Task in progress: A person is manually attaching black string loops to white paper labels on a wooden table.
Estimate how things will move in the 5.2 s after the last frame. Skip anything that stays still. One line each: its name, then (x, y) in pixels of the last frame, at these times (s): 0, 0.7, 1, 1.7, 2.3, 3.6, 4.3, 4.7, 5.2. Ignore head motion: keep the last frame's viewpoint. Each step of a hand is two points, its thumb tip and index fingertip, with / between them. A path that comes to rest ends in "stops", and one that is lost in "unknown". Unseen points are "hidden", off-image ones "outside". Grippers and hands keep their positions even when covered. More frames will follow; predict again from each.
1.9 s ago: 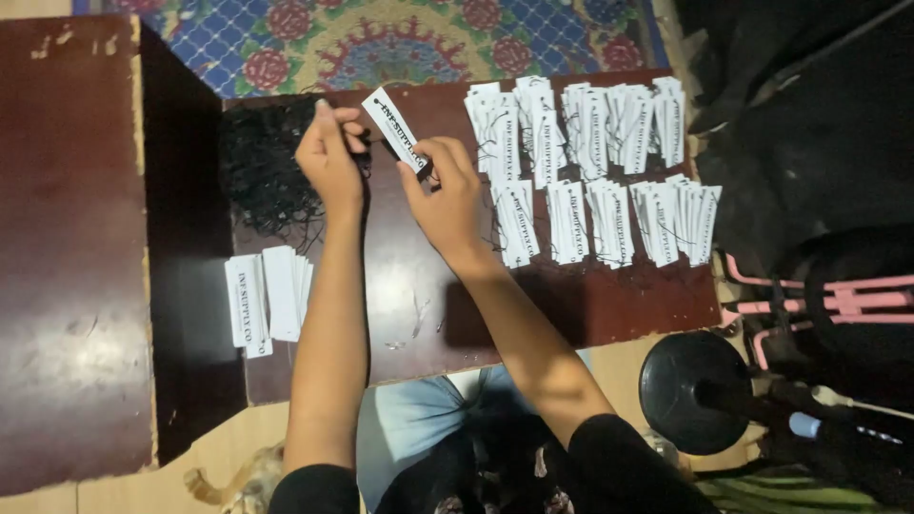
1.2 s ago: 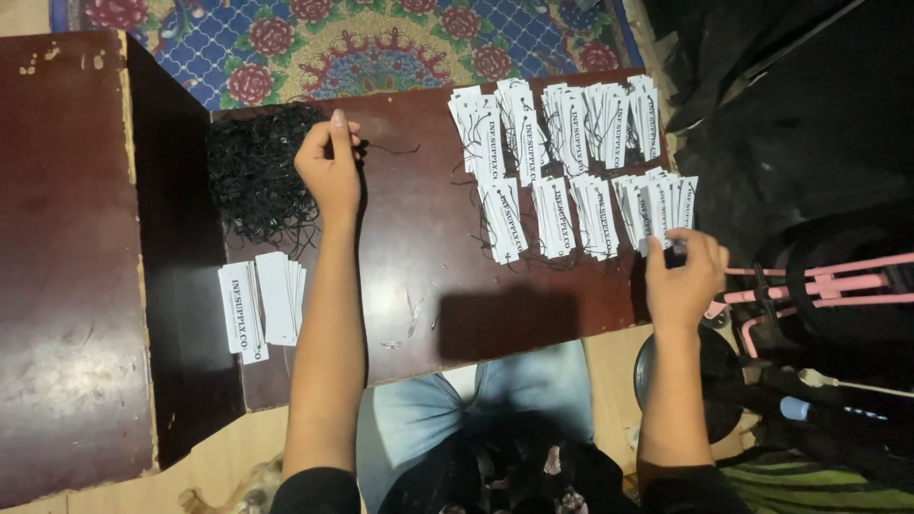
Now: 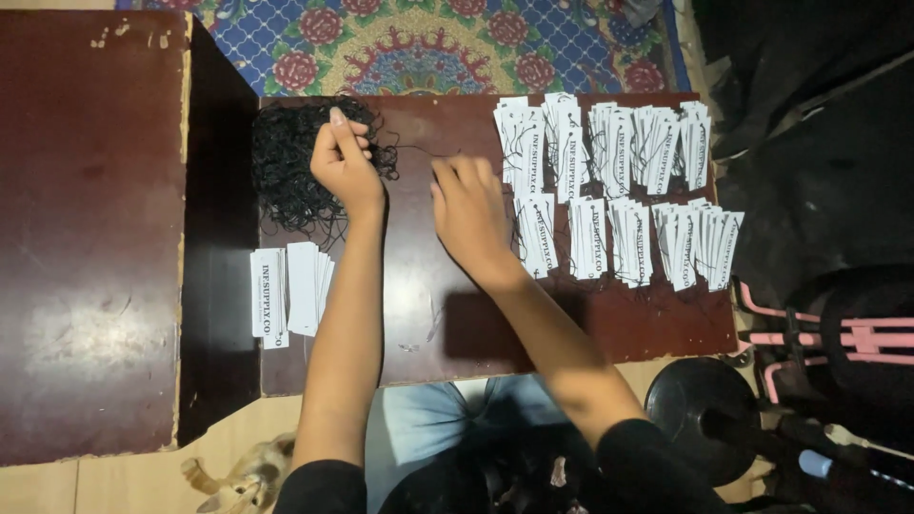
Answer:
black string loop: (416, 148) (417, 149) (431, 147) (461, 139) (441, 136) (442, 147) (442, 149) (440, 148) (430, 141)
left hand: (332, 113)/(364, 130) (403, 123)/(418, 117) (409, 134)/(421, 160) (358, 116)/(370, 120) (427, 145)/(441, 137) (441, 152)/(439, 151) (441, 150)/(441, 147) (442, 143)/(434, 151) (425, 136)/(422, 149)
right hand: (436, 186)/(434, 166) (430, 147)/(428, 154) (457, 144)/(450, 132) (485, 129)/(481, 116) (463, 127)/(445, 109) (457, 126)/(438, 114) (451, 129)/(436, 113) (449, 128)/(435, 114) (436, 136)/(435, 118)

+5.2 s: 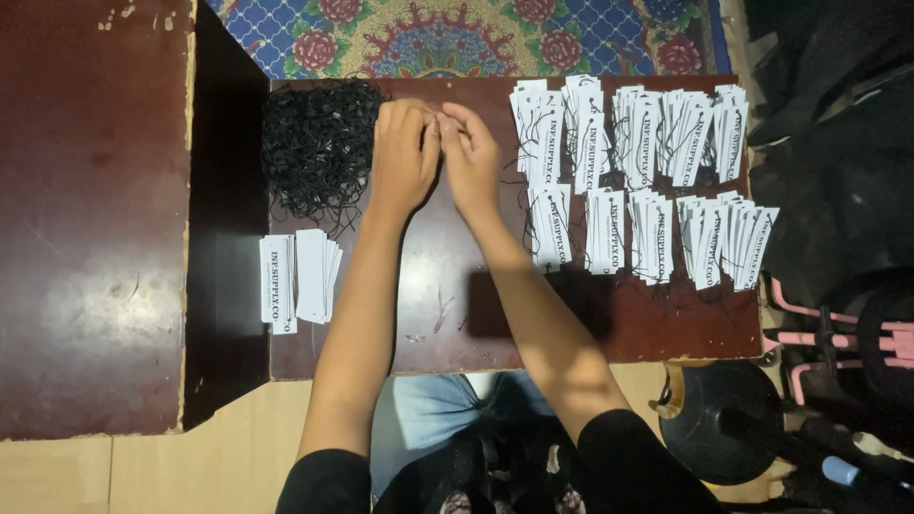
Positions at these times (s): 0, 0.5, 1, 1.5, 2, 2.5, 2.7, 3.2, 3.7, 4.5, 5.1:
white paper label: (310, 274) (310, 274) (306, 277) (301, 262) (455, 151) (448, 125) (444, 133) (449, 140) (453, 144) stops
black string loop: (440, 126) (464, 134) (464, 134) (466, 134) (437, 128) (430, 120) (425, 130) (424, 131) (425, 134) (432, 134) (433, 135)
right hand: (447, 120)/(446, 101) (312, 235)/(313, 227) (322, 263)/(303, 220) (300, 241)/(292, 226) (461, 139)/(468, 130) (456, 134)/(443, 104) (444, 137)/(441, 107) (440, 138)/(444, 111) stops

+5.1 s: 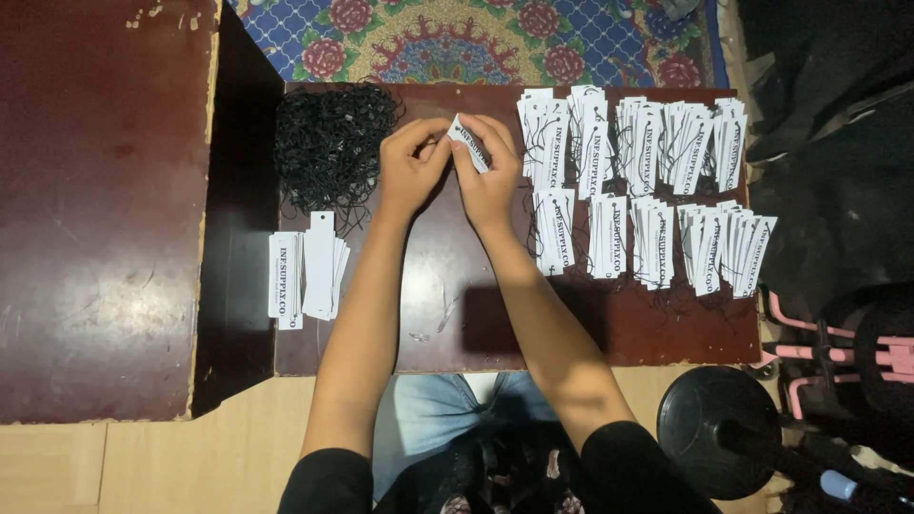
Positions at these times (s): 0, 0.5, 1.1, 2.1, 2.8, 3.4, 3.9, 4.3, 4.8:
left hand: (449, 133)/(456, 127) (448, 126)/(456, 133) (443, 128)/(457, 125) (430, 118)/(430, 104) (438, 123)/(435, 107) (438, 123)/(431, 100) (440, 125)/(439, 111) stops
right hand: (456, 141)/(458, 117) (450, 140)/(449, 117) (463, 137)/(463, 120) (483, 130)/(476, 116) (481, 130)/(472, 117) (479, 133)/(467, 118) (471, 136)/(463, 119) stops

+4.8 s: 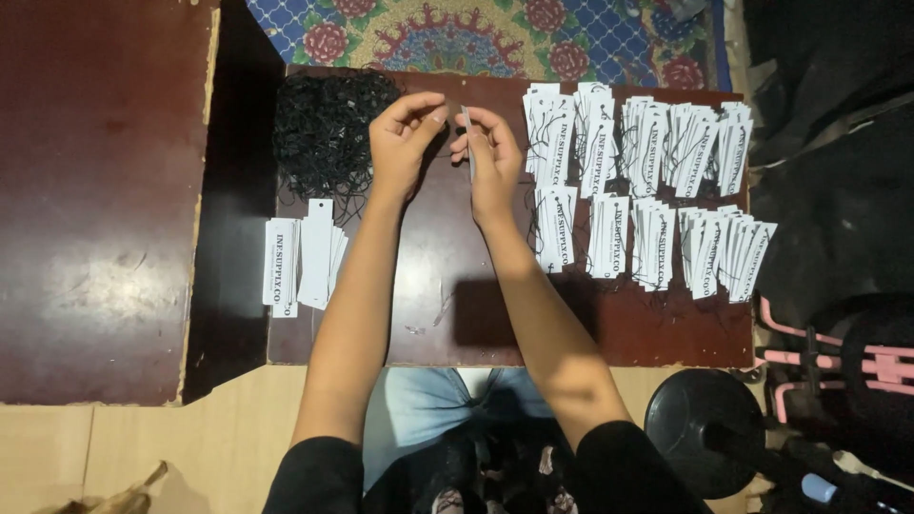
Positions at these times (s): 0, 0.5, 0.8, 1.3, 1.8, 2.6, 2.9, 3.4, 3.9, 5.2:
white paper label: (470, 144) (471, 138) (468, 127) (461, 137) (467, 141) (461, 144) (446, 125) (449, 124) (449, 123) (553, 125)
black string loop: (453, 110) (455, 111) (455, 120) (442, 121) (450, 127) (453, 120) (436, 110) (425, 102) (430, 102) (542, 111)
left hand: (441, 112)/(440, 99) (439, 109)/(445, 101) (448, 115)/(455, 117) (445, 114)/(452, 119) (452, 122)/(457, 125) (448, 110)/(454, 112) (422, 104)/(430, 105) (417, 97)/(425, 97) (420, 101)/(427, 98) (408, 96)/(439, 107)
right hand: (472, 127)/(467, 114) (472, 129)/(471, 112) (465, 131)/(469, 112) (450, 137)/(459, 114) (464, 129)/(461, 120) (474, 134)/(470, 144) (474, 161)/(468, 178) (444, 142)/(453, 133) (448, 143)/(450, 132) (542, 134)/(560, 131)

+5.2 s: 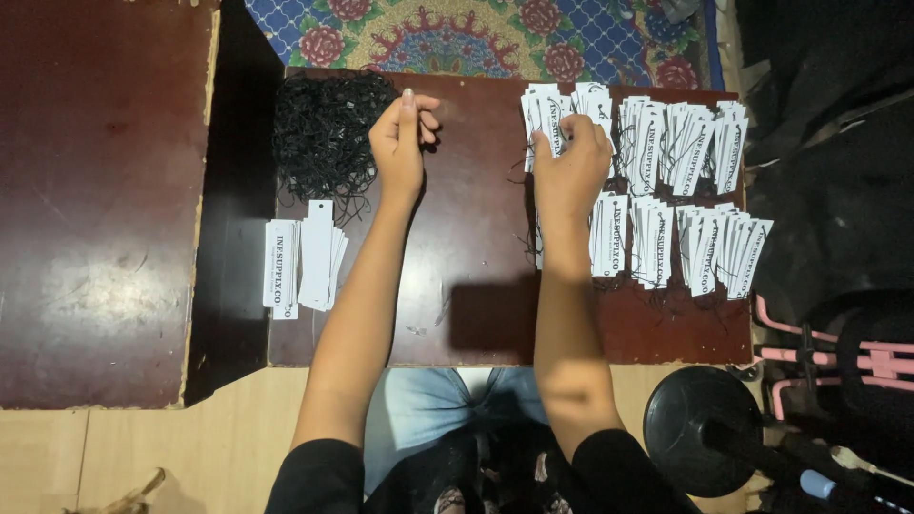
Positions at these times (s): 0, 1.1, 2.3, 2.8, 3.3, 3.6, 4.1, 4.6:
black string loop: hidden hidden (451, 139) (449, 144) (457, 146) (475, 156) (467, 138) (463, 137)
left hand: (408, 97)/(438, 108) (414, 122)/(409, 130) (450, 130)/(448, 135) (412, 108)/(414, 132) (402, 104)/(408, 106) (405, 107)/(411, 109) (471, 145)/(479, 130) (460, 137)/(466, 132)
right hand: (540, 134)/(558, 132) (436, 154)/(440, 163) (449, 138)/(443, 136) (508, 141)/(490, 154) (526, 151)/(508, 152) (500, 136)/(488, 146) (472, 139)/(475, 167) (467, 138)/(473, 160)

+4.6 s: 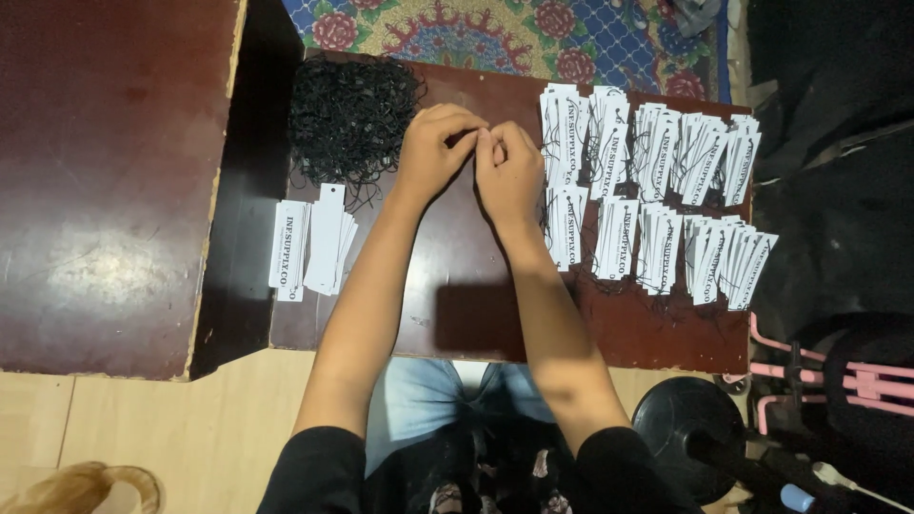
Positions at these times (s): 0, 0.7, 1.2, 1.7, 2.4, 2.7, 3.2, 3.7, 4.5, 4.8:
white paper label: (328, 230) (326, 231) (327, 229) (337, 203) (495, 121) (482, 122) (498, 124) (492, 127) (485, 128) (490, 136)
black string loop: (484, 130) (492, 161) (497, 160) (495, 160) (482, 123) (465, 116) (481, 112) (472, 113) stops
left hand: (480, 130)/(487, 125) (486, 126)/(488, 120) (489, 123)/(488, 119) (487, 121)/(487, 121) (478, 110)/(483, 115) (472, 115)/(480, 108) (479, 113)/(485, 109) (472, 111)/(480, 107) (473, 112)/(480, 108) (479, 115)/(486, 113)
right hand: (488, 131)/(493, 154) (332, 244)/(332, 193) (335, 243)/(335, 185) (328, 199)/(336, 179) (498, 129)/(501, 92) (477, 124)/(490, 88) (489, 119)/(505, 93) (480, 120)/(489, 97) (483, 118)/(482, 98) (486, 117)/(484, 111)

